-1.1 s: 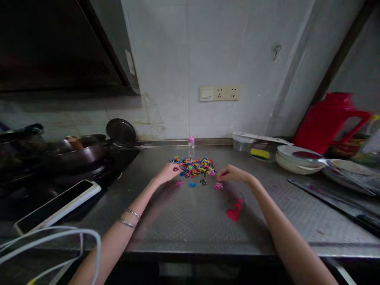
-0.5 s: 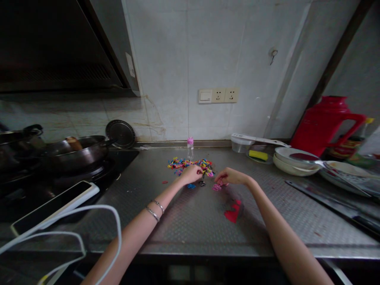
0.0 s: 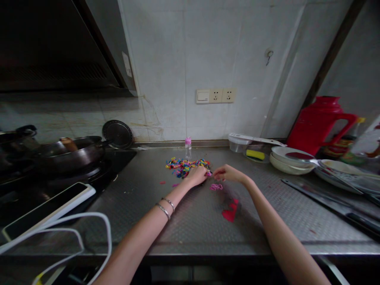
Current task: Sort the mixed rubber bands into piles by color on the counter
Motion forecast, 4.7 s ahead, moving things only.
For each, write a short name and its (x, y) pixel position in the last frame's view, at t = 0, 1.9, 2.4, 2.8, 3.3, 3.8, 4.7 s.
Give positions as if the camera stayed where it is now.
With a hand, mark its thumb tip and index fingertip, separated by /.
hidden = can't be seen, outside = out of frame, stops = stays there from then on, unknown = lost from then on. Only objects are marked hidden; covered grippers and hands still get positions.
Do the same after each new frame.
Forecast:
pink rubber band: hidden (210, 172) (212, 171) (214, 182) hidden hidden hidden
blue rubber band: hidden hidden hidden hidden hidden (175, 170) (188, 185)
right hand: (218, 177)/(212, 178) (212, 173)/(210, 173) (214, 173)/(213, 173) (217, 181)/(215, 183) (208, 172)/(206, 174) (200, 170)/(199, 173) (206, 176)/(201, 176)

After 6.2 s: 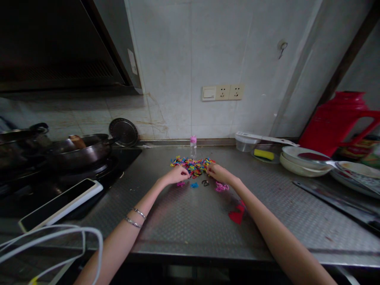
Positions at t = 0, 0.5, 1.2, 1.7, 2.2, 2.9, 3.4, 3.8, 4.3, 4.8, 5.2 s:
black rubber band: (207, 170) (209, 174) (208, 190) stops
yellow rubber band: hidden hidden hidden hidden hidden hidden (210, 166) (226, 175) (230, 181) (231, 180) (233, 182)
left hand: (189, 177)/(190, 180) (189, 176)/(189, 179) (189, 176)/(190, 179) (189, 176)/(189, 180) (188, 176)/(189, 179) (185, 172)/(186, 176) (173, 164)/(173, 166) (172, 164)/(173, 167) (170, 165)/(171, 167) (169, 165)/(170, 168) (172, 167)/(173, 168)
right hand: (208, 172)/(208, 174) (211, 176)/(209, 180) (211, 180)/(204, 179) (212, 179)/(204, 179) (237, 164)/(232, 155) (210, 174)/(210, 175) (209, 167)/(208, 169) (228, 177)/(227, 177) (233, 183)/(231, 182) (235, 183)/(232, 181) (233, 180)/(231, 179)

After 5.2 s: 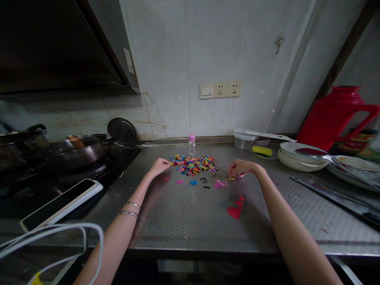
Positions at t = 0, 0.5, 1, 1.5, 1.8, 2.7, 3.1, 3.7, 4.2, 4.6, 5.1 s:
yellow rubber band: hidden hidden hidden hidden hidden (197, 161) (195, 161) (221, 164) (227, 176) (230, 178) hidden
left hand: (171, 165)/(172, 167) (181, 172)/(181, 171) (179, 168)/(180, 170) (184, 174)/(183, 176) (186, 168)/(185, 173) (196, 167)/(196, 167) (196, 166)/(197, 164) (190, 164)/(190, 166) (183, 168)/(184, 169) (180, 172)/(182, 170) (182, 171)/(182, 172)
right hand: (232, 176)/(230, 176) (221, 170)/(218, 171) (212, 170)/(207, 171) (202, 172)/(199, 173) (201, 171)/(201, 173) (199, 161)/(198, 162) (196, 161)/(196, 162) (222, 164)/(221, 166) (230, 174)/(227, 177) (228, 173)/(226, 175) (211, 165)/(208, 167)

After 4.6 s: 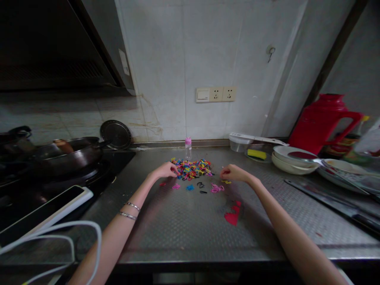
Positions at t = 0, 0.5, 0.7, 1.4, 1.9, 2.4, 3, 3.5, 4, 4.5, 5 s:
red rubber band: hidden hidden hidden hidden hidden hidden hidden (189, 174) (162, 178) (161, 186) hidden
left hand: (176, 177)/(178, 175) (178, 176)/(178, 177) (178, 173)/(179, 174) (186, 180)/(187, 181) (187, 178)/(187, 180) (187, 178)/(188, 178) (190, 180)/(190, 179) (188, 176)/(190, 177) (162, 179)/(163, 180) (167, 177)/(166, 179) (178, 168)/(177, 170)
right hand: (224, 177)/(222, 179) (207, 169)/(205, 172) (203, 170)/(201, 172) (198, 177)/(196, 176) (198, 176)/(198, 178) (203, 173)/(202, 176) (205, 174)/(203, 176) (205, 172)/(202, 173) (201, 175)/(198, 174) stops

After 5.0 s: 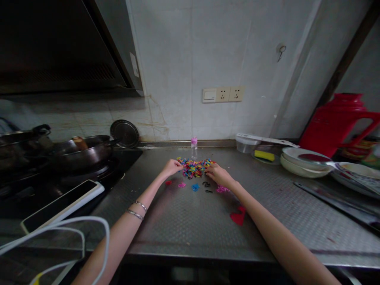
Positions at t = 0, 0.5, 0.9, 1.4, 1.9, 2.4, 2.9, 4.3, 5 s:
blue rubber band: hidden hidden hidden hidden (181, 169) (195, 185) (196, 187) hidden hidden
left hand: (184, 167)/(183, 169) (186, 166)/(184, 169) (179, 171)/(179, 170) (177, 172)/(178, 171) (182, 170)/(182, 171) (195, 185)/(196, 186) (196, 184)/(197, 184) (188, 167)/(188, 169) (198, 171)/(199, 173)
right hand: (208, 173)/(205, 173) (207, 172)/(206, 173) (207, 167)/(206, 169) (209, 179)/(208, 182) (209, 183)/(208, 184) (209, 176)/(208, 178) (213, 174)/(209, 171) (210, 170)/(209, 171) (201, 175)/(198, 177)

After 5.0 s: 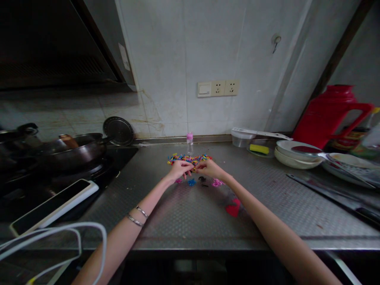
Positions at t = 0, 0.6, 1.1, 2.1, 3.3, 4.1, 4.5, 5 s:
black rubber band: (194, 168) (198, 171) (201, 178) hidden hidden hidden hidden hidden
black rubber band: hidden hidden hidden hidden hidden (182, 167) (204, 180) (203, 181)
left hand: (194, 167)/(195, 168) (198, 170)/(198, 170) (199, 173)/(199, 169) (183, 171)/(185, 171) (185, 170)/(185, 170) (184, 166)/(184, 168) (203, 180)/(203, 180) (198, 168)/(200, 170)
right hand: (196, 170)/(194, 172) (206, 163)/(204, 164) (230, 171)/(228, 172) (212, 161)/(210, 162) (213, 164)/(211, 165) (214, 164)/(213, 166) (215, 168)/(211, 164) (217, 165)/(211, 165)

